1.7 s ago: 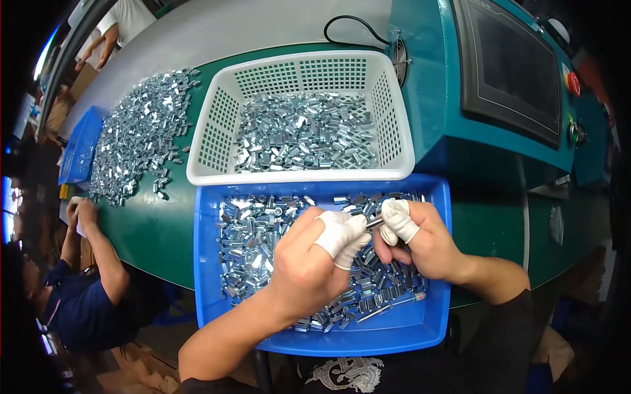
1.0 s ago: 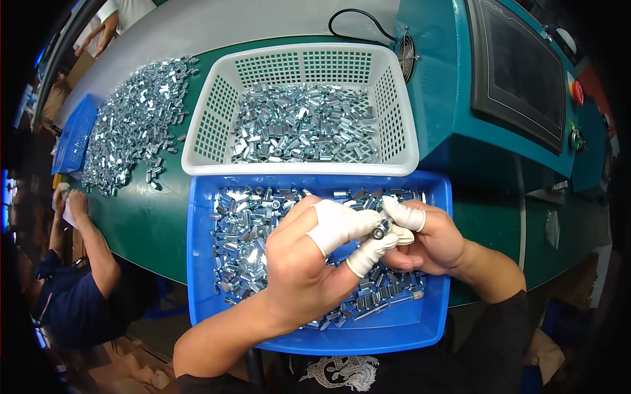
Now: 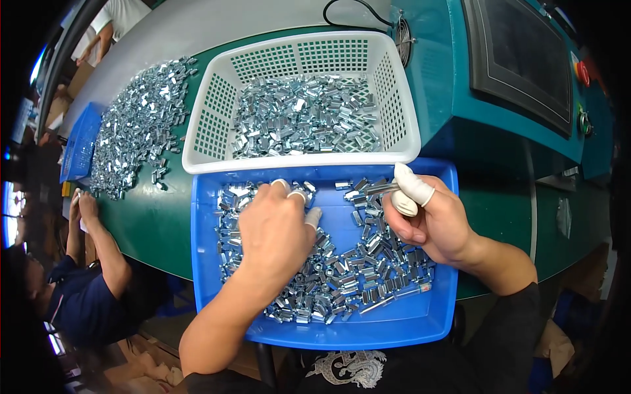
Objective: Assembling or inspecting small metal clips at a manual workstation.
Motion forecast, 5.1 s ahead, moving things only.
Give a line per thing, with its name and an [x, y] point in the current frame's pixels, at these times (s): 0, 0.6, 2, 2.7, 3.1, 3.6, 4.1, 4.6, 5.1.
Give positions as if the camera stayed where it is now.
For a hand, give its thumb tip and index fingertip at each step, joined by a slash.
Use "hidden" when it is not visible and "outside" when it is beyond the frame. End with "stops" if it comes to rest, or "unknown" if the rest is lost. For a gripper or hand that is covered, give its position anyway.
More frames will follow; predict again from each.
steel gauge pin: [386, 188] [387, 195] [384, 210] [385, 184] [386, 192] [390, 187] [386, 203] [392, 206] [379, 217]
silver hex sleeve: hidden [343, 206] [370, 219] hidden hidden hidden hidden hidden hidden
silver hex sleeve: hidden hidden hidden hidden hidden [362, 197] [365, 210] [369, 211] [367, 227]
left hand: [311, 210]/[300, 202] [349, 212]/[339, 197] [374, 230]/[370, 205] [302, 175]/[296, 163] [330, 209]/[327, 200] [358, 208]/[355, 189] [366, 219]/[363, 204] [373, 220]/[362, 208] [371, 231]/[365, 218]
right hand: [404, 163]/[409, 222] [407, 169]/[408, 224] [385, 185]/[394, 237] [404, 161]/[409, 215] [405, 166]/[407, 218] [413, 166]/[403, 209] [402, 186]/[395, 221] [403, 190]/[394, 220] [380, 193]/[393, 239]

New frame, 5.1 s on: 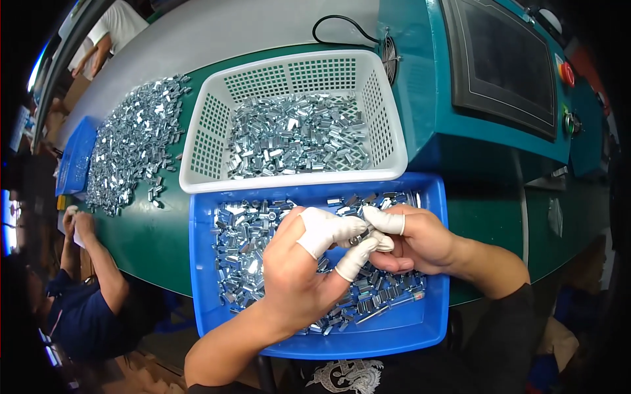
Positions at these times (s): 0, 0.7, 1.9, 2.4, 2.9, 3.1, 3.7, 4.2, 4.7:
steel gauge pin: [370, 229] [382, 207] [372, 218] [367, 224] [374, 200] [371, 207] [375, 213] [374, 220] [374, 222]
left hand: [362, 241]/[356, 229] [305, 213]/[287, 212] [358, 234]/[347, 221] [360, 237]/[353, 220] [293, 179]/[285, 175] [308, 210]/[294, 209] [354, 233]/[352, 218] [355, 239]/[354, 222] [360, 244]/[364, 227]
right hand: [370, 205]/[384, 249] [398, 180]/[400, 228] [386, 198]/[386, 241] [373, 201]/[384, 248] [391, 174]/[396, 225] [389, 180]/[397, 233] [389, 194]/[393, 230] [390, 201]/[385, 232] [380, 209]/[381, 244]

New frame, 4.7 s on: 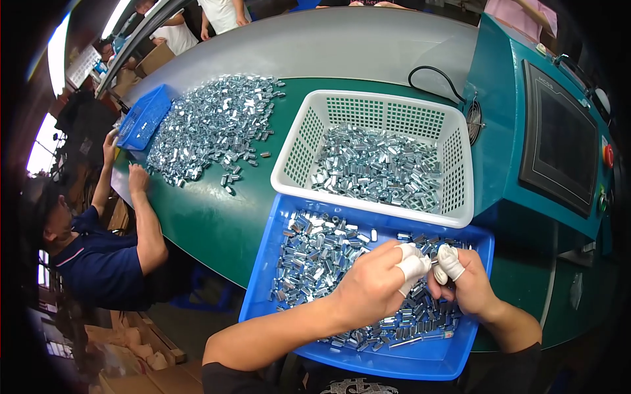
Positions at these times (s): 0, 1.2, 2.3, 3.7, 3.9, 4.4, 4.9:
steel gauge pin: [434, 261] [440, 239] [447, 235] [449, 234] [443, 236] [435, 256] [438, 260]
silver hex sleeve: [425, 263] [389, 222] hidden hidden hidden hidden hidden
silver hex sleeve: hidden hidden hidden [417, 252] [416, 230] [419, 257] [427, 264]
left hand: [419, 277]/[427, 263] [399, 231]/[395, 208] [385, 309]/[417, 301] [413, 260]/[411, 245] [409, 237]/[415, 216] [413, 267]/[417, 251] [428, 276]/[431, 259]
right hand: [442, 251]/[434, 281] [457, 225]/[453, 267] [468, 224]/[453, 260] [468, 224]/[454, 254] [467, 226]/[452, 259] [451, 249]/[439, 275] [450, 250]/[436, 282]

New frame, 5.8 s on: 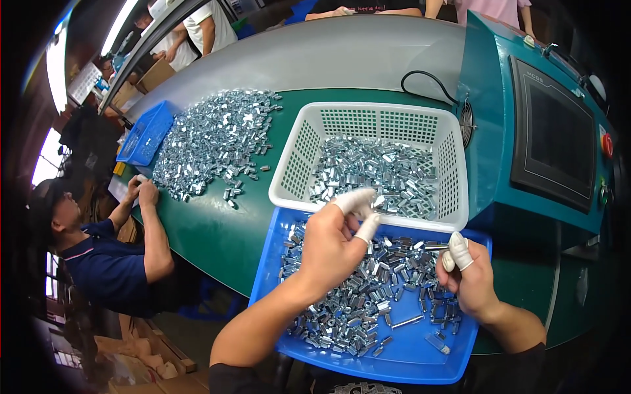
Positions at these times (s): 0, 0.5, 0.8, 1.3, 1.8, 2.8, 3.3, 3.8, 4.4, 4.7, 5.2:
steel gauge pin: [438, 247] [433, 254] [433, 251] [423, 262] [429, 271] [428, 268] [432, 252] [432, 256] [432, 256] [433, 258] [430, 266]
silver hex sleeve: hidden hidden hidden [406, 264] [412, 275] [420, 272] hidden hidden hidden hidden hidden
left hand: [378, 220]/[375, 205] [380, 265]/[376, 254] [386, 260]/[386, 250] [404, 274]/[408, 259] [413, 284]/[414, 271] [428, 278]/[429, 261] [360, 204]/[353, 188] [369, 250]/[363, 243] [408, 265]/[409, 252] [409, 264]/[409, 252] [415, 275]/[416, 263]
right hand: [458, 234]/[446, 268] [453, 241]/[445, 274] [453, 236]/[445, 270] [440, 254]/[432, 281] [440, 263]/[429, 282] [435, 251]/[431, 291] [449, 236]/[445, 275] [449, 238]/[441, 275] [451, 242]/[444, 275] [452, 249]/[437, 270] [444, 259]/[430, 276]

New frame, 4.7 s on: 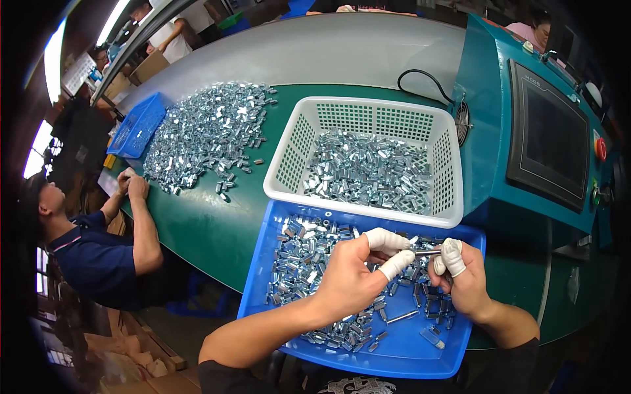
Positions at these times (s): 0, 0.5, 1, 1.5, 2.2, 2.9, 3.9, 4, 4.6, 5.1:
steel gauge pin: [429, 252] [426, 260] [427, 265] [421, 252] [418, 260] [418, 260] [429, 260] [428, 262] [429, 247] [428, 248]
silver hex sleeve: [408, 251] [410, 262] [413, 265] [396, 250] hidden hidden hidden hidden hidden hidden
silver hex sleeve: hidden hidden hidden hidden hidden [400, 261] [422, 262] [422, 264] [367, 178] hidden
left hand: [406, 258]/[405, 246] [412, 269]/[412, 257] [406, 264]/[399, 274] [391, 255]/[391, 245] [371, 266]/[375, 248] [405, 273]/[397, 256] [417, 273]/[413, 255] [418, 274]/[415, 256] [371, 202]/[368, 192] [365, 265]/[353, 253]
right hand: [448, 243]/[433, 264] [440, 253]/[426, 271] [439, 256]/[431, 282] [440, 241]/[433, 273] [436, 248]/[429, 281] [436, 250]/[426, 281] [437, 241]/[430, 280] [435, 241]/[430, 281] [445, 229]/[442, 268] [445, 231]/[440, 270]

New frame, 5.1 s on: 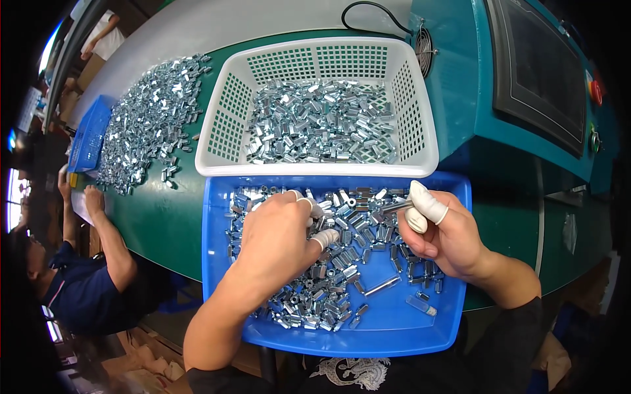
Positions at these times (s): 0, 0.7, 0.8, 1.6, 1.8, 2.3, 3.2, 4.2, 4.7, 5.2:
steel gauge pin: [398, 206] [401, 207] [399, 208] [401, 219] [397, 223] [402, 219] [398, 205] [393, 228] [402, 223] [400, 205]
silver hex sleeve: hidden [370, 216] [371, 215] [385, 224] [386, 226] [388, 224] hidden hidden hidden hidden
silver hex sleeve: hidden hidden hidden hidden hidden hidden hidden [374, 233] [384, 225] hidden
left hand: [327, 232]/[311, 220] [362, 227]/[353, 213] [369, 230]/[367, 207] [377, 238]/[381, 226] [375, 237]/[382, 228] [383, 239]/[376, 217] [334, 219]/[324, 207] [382, 240]/[379, 227] [383, 237]/[378, 231] [324, 185]/[322, 168]
right hand: [417, 182]/[417, 232] [422, 183]/[419, 228] [422, 184]/[419, 229] [416, 202]/[413, 242] [408, 204]/[409, 255] [412, 197]/[405, 246] [418, 180]/[415, 230] [412, 209]/[410, 247] [414, 211]/[407, 241] [424, 184]/[416, 229]

